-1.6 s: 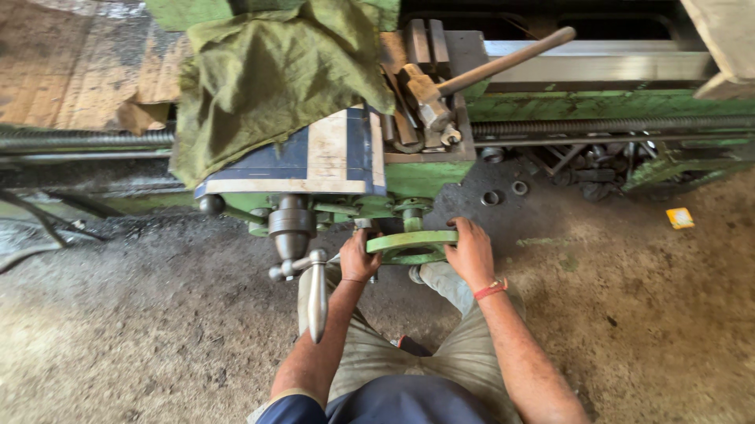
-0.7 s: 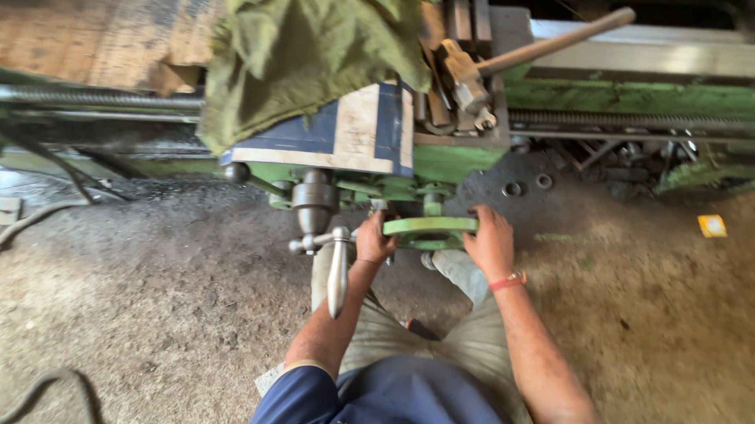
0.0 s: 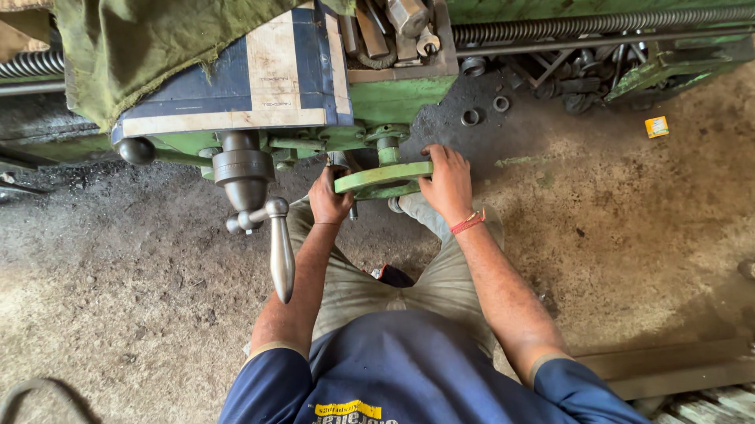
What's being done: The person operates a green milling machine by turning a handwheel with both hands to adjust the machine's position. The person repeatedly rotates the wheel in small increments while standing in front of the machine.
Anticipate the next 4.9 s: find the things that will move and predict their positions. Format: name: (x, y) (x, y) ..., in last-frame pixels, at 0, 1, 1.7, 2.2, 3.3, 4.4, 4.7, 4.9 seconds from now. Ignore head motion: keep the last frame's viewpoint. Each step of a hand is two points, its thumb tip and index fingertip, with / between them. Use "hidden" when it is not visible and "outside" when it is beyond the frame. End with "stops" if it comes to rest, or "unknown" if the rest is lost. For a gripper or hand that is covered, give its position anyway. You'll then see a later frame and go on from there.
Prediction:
green handwheel: (385, 180) (402, 180) (383, 179) (386, 173) (393, 174) stops
left hand: (350, 179)/(342, 171) (357, 189)/(344, 166) (367, 193)/(344, 155) (349, 177)/(347, 150) (344, 179)/(345, 151) stops
right hand: (422, 176)/(425, 152) (439, 178)/(438, 153) (395, 176)/(411, 157) (396, 174)/(413, 154) (427, 163)/(437, 161) (428, 154)/(441, 156) stops

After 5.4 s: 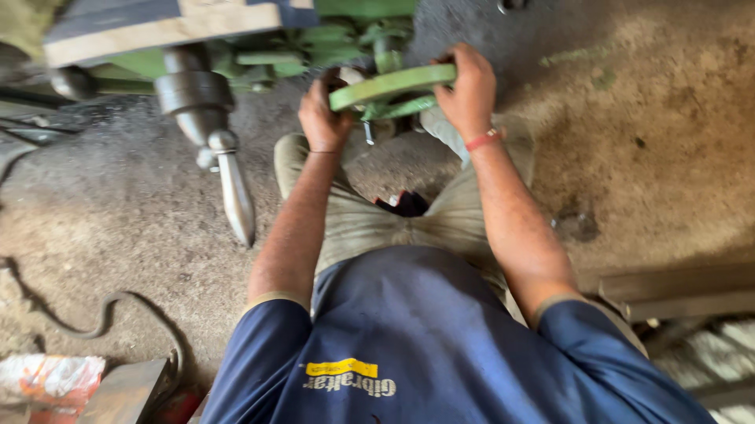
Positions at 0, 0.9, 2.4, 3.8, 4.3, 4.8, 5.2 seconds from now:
green handwheel: (393, 91) (391, 109) (380, 110) (376, 112) stops
left hand: (343, 102)/(334, 69) (346, 126)/(325, 93) (341, 120)/(322, 93) (336, 118)/(327, 94) (337, 119)/(327, 97) stops
right hand: (433, 66)/(446, 61) (432, 97)/(440, 87) (418, 97)/(422, 83) (423, 98)/(428, 80) (424, 101)/(427, 82) (417, 98)/(421, 80) (415, 97)/(418, 81)

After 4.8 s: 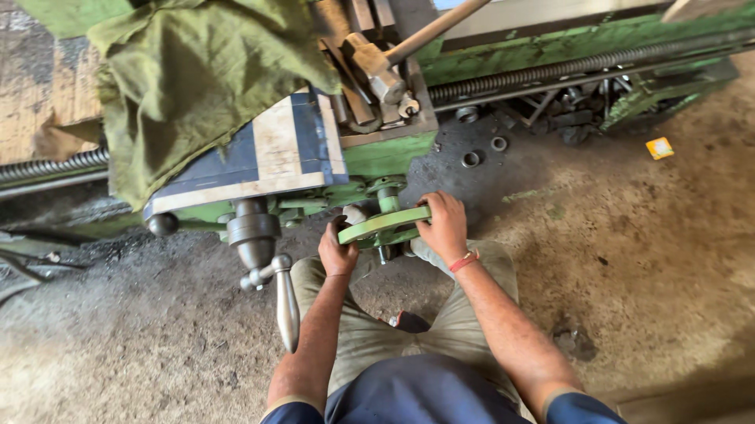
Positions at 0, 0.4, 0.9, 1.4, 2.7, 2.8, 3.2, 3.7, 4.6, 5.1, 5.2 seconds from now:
left hand: (350, 235)/(343, 218) (350, 236)/(342, 220) (351, 235)/(343, 220) (351, 235)/(343, 220) (364, 226)/(357, 193) (364, 227)/(356, 195) (364, 221)/(359, 199) (360, 215)/(356, 197) stops
right hand: (419, 216)/(422, 204) (417, 216)/(420, 205) (416, 215)/(419, 205) (416, 216)/(418, 204) (408, 218)/(405, 197) (407, 218)/(406, 198) (425, 215)/(428, 202) (423, 211)/(430, 203) (418, 214)/(426, 203) stops

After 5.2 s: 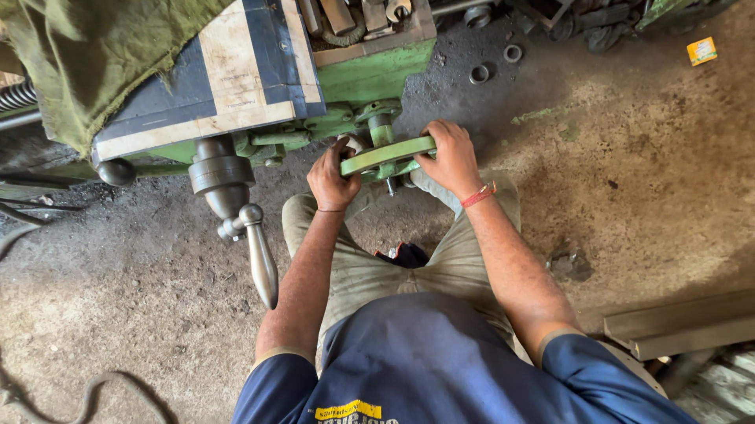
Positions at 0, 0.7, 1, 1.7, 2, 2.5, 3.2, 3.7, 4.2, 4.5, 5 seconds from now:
left hand: (350, 153)/(346, 139) (347, 155)/(344, 144) (347, 153)/(343, 143) (349, 157)/(343, 145) (349, 158)/(344, 147) (348, 158)/(342, 149) (346, 158)/(341, 149) (345, 160)/(339, 152) (345, 163)/(338, 155) stops
right hand: (418, 152)/(426, 138) (418, 153)/(424, 135) (419, 151)/(424, 136) (415, 148)/(424, 136) (414, 147)/(424, 137) (399, 168)/(422, 140) (393, 164)/(419, 141) (391, 167)/(416, 141) (388, 171)/(415, 142) (385, 171)/(413, 142) (378, 170)/(409, 143)

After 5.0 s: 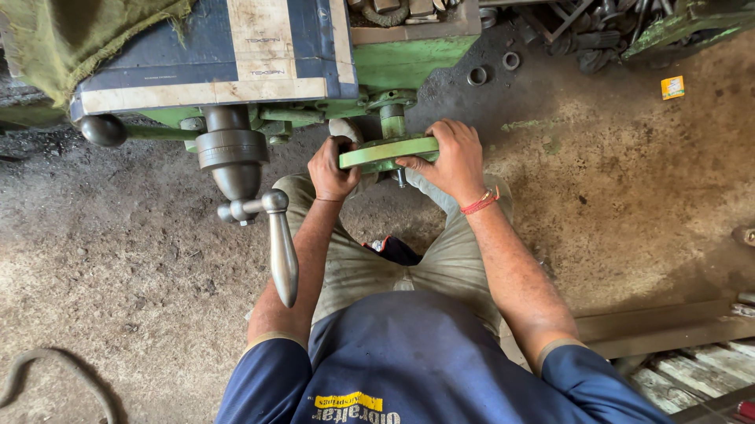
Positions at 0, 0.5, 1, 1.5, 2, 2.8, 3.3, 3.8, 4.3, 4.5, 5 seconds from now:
green handwheel: (390, 155) (389, 156) (387, 156) (387, 157) (387, 156) (387, 157) (397, 155) (415, 152) stops
left hand: (354, 149)/(345, 144) (353, 153)/(344, 146) (352, 153)/(342, 148) (352, 154)/(341, 149) (352, 153)/(340, 151) (355, 151)/(342, 150) (355, 153)/(343, 148) (377, 157)/(377, 131) (376, 146)/(375, 128) (375, 147)/(374, 129) (373, 153)/(372, 132)
right hand: (395, 163)/(430, 140) (392, 164)/(428, 141) (389, 167)/(425, 143) (387, 166)/(425, 143) (385, 166)/(423, 144) (384, 165)/(423, 142) (383, 165)/(423, 142) (385, 167)/(423, 138) (393, 166)/(424, 140) (405, 162)/(431, 140) (421, 159)/(444, 140)

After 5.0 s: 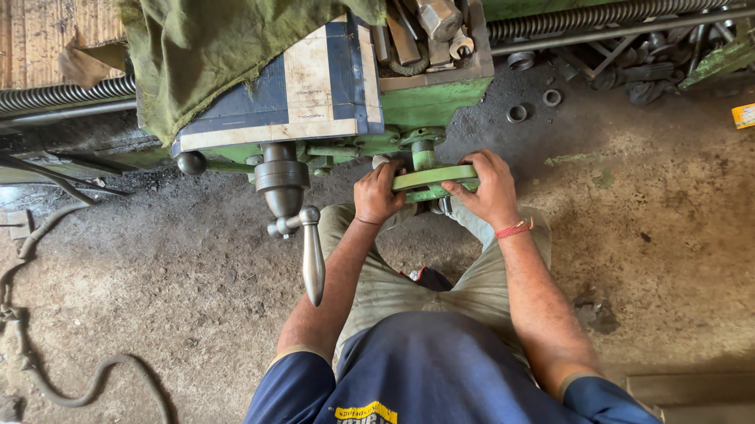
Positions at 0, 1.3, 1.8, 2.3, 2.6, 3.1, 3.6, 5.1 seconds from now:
left hand: (400, 182)/(398, 163) (400, 175)/(394, 168) (400, 173)/(393, 170) (398, 173)/(390, 170) (397, 174)/(390, 170) (396, 174)/(389, 171) (396, 175)/(389, 172) (393, 176)/(384, 174)
right hand: (441, 185)/(464, 167) (435, 185)/(462, 164) (434, 186)/(461, 163) (430, 186)/(458, 164) (430, 187)/(457, 165) (429, 187)/(456, 165) (427, 187)/(455, 164) (422, 188)/(449, 164)

